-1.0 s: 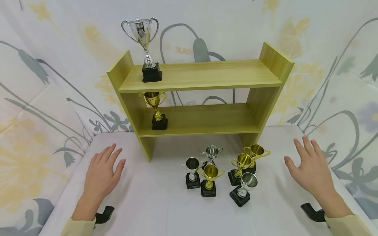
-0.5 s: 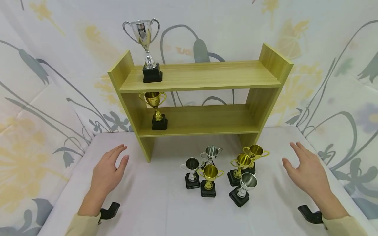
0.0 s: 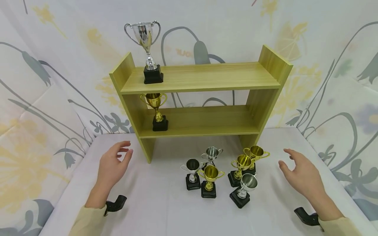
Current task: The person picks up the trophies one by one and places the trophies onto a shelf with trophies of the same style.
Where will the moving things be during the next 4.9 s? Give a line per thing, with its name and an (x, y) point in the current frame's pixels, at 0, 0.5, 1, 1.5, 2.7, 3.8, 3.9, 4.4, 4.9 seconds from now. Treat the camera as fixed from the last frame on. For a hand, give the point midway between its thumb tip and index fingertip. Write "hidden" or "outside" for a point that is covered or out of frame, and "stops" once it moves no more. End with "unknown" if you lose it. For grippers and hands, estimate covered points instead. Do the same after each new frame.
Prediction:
left hand: (133, 146) (138, 135) (141, 129) stops
right hand: (283, 156) (273, 157) (271, 156) (268, 156) (256, 161) (253, 162) (253, 162) (256, 164) (250, 181)

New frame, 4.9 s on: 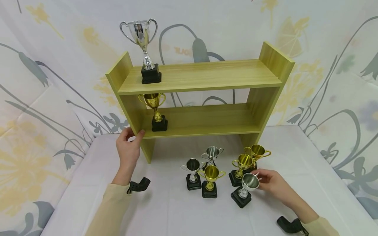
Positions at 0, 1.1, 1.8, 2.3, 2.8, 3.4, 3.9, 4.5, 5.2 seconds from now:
silver trophy with black base: (246, 189) (245, 190) (245, 190) (245, 190) (247, 190) (248, 191) (248, 189) (247, 184) (245, 176)
right hand: (251, 180) (245, 189) (244, 189) (245, 190) (246, 189) (247, 191) (246, 189) (244, 184) (242, 174)

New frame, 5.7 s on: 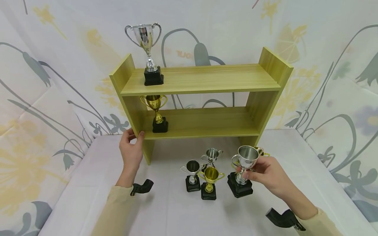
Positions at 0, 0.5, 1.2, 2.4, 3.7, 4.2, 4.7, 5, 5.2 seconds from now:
silver trophy with black base: (244, 170) (244, 159) (240, 145) (235, 120) (232, 89) (230, 69) (223, 56) (218, 51) (215, 50)
right hand: (241, 168) (242, 159) (238, 145) (232, 123) (231, 94) (228, 75) (222, 62) (218, 57) (214, 55)

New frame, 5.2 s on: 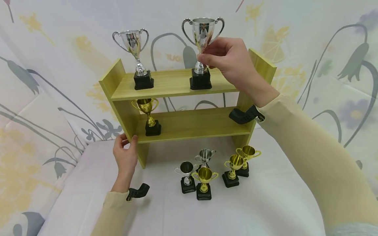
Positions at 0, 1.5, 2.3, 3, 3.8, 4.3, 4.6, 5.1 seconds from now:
silver trophy with black base: (201, 53) (186, 57) (180, 56) (176, 55) (171, 56) stops
right hand: (201, 58) (185, 58) (179, 57) (175, 57) (170, 58) (168, 58) (171, 59) (184, 59)

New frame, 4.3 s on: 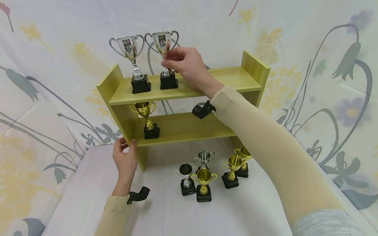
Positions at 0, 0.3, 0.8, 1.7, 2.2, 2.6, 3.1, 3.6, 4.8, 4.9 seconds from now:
right hand: (165, 62) (167, 62) (180, 62) (200, 65) (211, 81) (215, 102) (217, 123) (218, 141) (223, 173) (223, 174)

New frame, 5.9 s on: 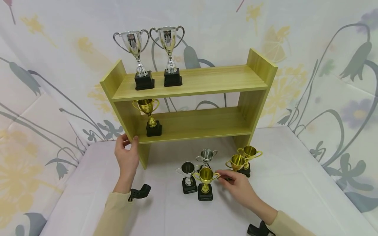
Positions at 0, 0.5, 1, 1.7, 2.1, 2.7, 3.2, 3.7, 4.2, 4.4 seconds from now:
silver trophy with black base: (206, 162) (206, 162) (206, 162) (206, 161) (206, 162) (209, 164) (212, 166) (218, 170) stops
right hand: (218, 176) (213, 168) (211, 165) (207, 165) (207, 166) (214, 170) (216, 171) (220, 171) stops

